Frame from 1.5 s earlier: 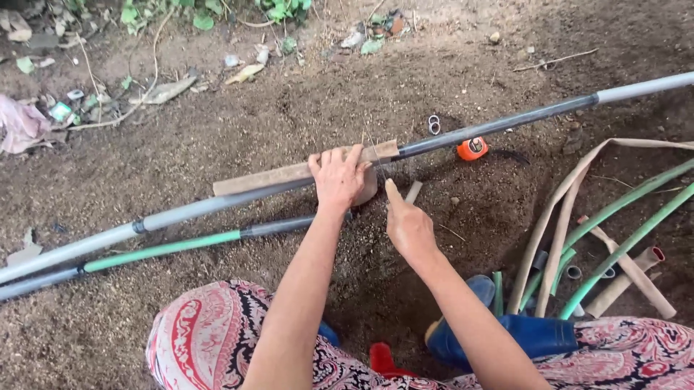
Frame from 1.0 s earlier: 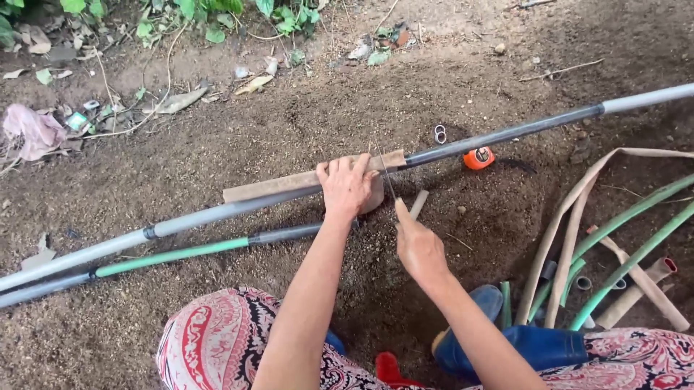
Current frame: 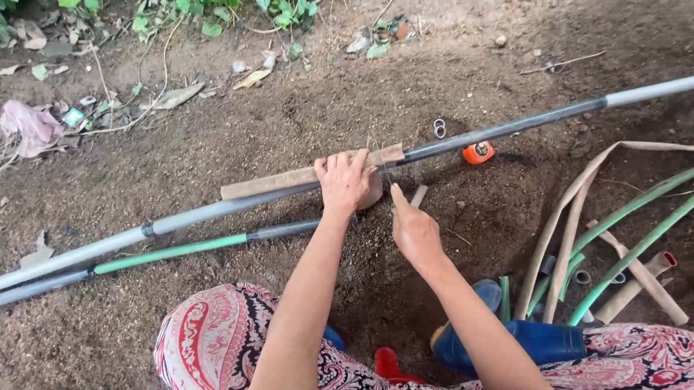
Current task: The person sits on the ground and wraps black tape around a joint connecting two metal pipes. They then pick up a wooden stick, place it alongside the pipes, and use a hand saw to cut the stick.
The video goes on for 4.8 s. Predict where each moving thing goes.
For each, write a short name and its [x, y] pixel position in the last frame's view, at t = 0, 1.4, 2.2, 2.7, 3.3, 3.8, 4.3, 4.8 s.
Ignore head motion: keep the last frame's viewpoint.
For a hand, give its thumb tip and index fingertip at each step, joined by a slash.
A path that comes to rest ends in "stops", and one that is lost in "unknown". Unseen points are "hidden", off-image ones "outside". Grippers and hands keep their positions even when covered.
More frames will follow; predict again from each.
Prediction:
small hand saw with wooden handle: [390, 181] [393, 193] [396, 191] [392, 185] [396, 195] [392, 183] [394, 190] [398, 199]
right hand: [399, 212]/[395, 185] [405, 225]/[400, 201] [406, 223]/[400, 198] [398, 216]/[396, 192] [402, 227]/[399, 200] [399, 213]/[396, 188] [399, 221]/[398, 196] [405, 231]/[402, 208]

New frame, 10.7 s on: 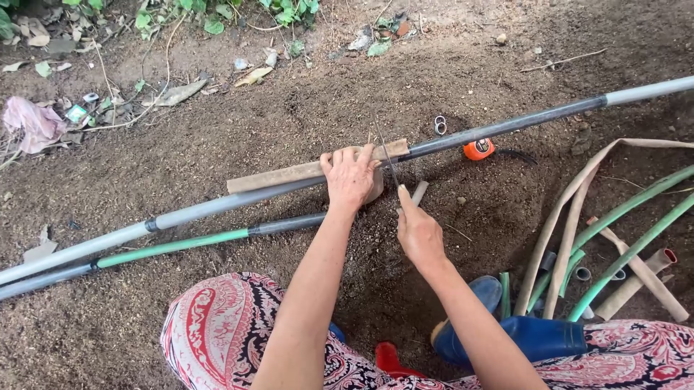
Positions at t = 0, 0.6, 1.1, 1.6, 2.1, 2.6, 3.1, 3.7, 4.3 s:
small hand saw with wooden handle: [397, 182] [400, 196] [402, 195] [398, 188] [398, 186] [399, 194] [402, 196] [397, 187] [399, 188]
left hand: [377, 160]/[370, 147] [377, 162]/[371, 148] [378, 163]/[372, 149] [379, 164]/[373, 150] [377, 165]/[373, 152] [376, 164]/[372, 149] [377, 164]/[372, 149] [376, 163]/[371, 149] [379, 176]/[373, 148]
right hand: [403, 212]/[401, 187] [406, 228]/[404, 204] [406, 227]/[404, 202] [404, 218]/[402, 194] [403, 217]/[402, 192] [404, 227]/[402, 203] [406, 227]/[404, 203] [403, 217]/[401, 193] [401, 218]/[401, 194]

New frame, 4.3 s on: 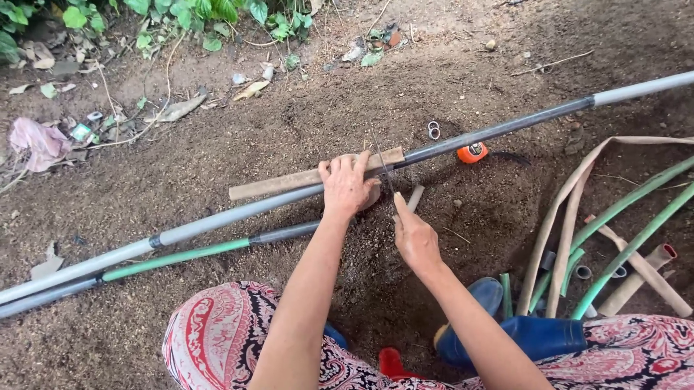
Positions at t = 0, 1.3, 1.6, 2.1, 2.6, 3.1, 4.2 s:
small hand saw with wooden handle: [394, 190] [392, 193] [393, 192] [391, 191] [397, 198] [397, 197] [398, 203]
left hand: [374, 179]/[368, 152] [362, 170]/[361, 165] stops
right hand: [397, 219]/[396, 195] [399, 221]/[396, 197] [399, 220]/[396, 197] [398, 220]/[395, 196] [404, 228]/[401, 205] [405, 226]/[401, 204] [406, 233]/[401, 209]

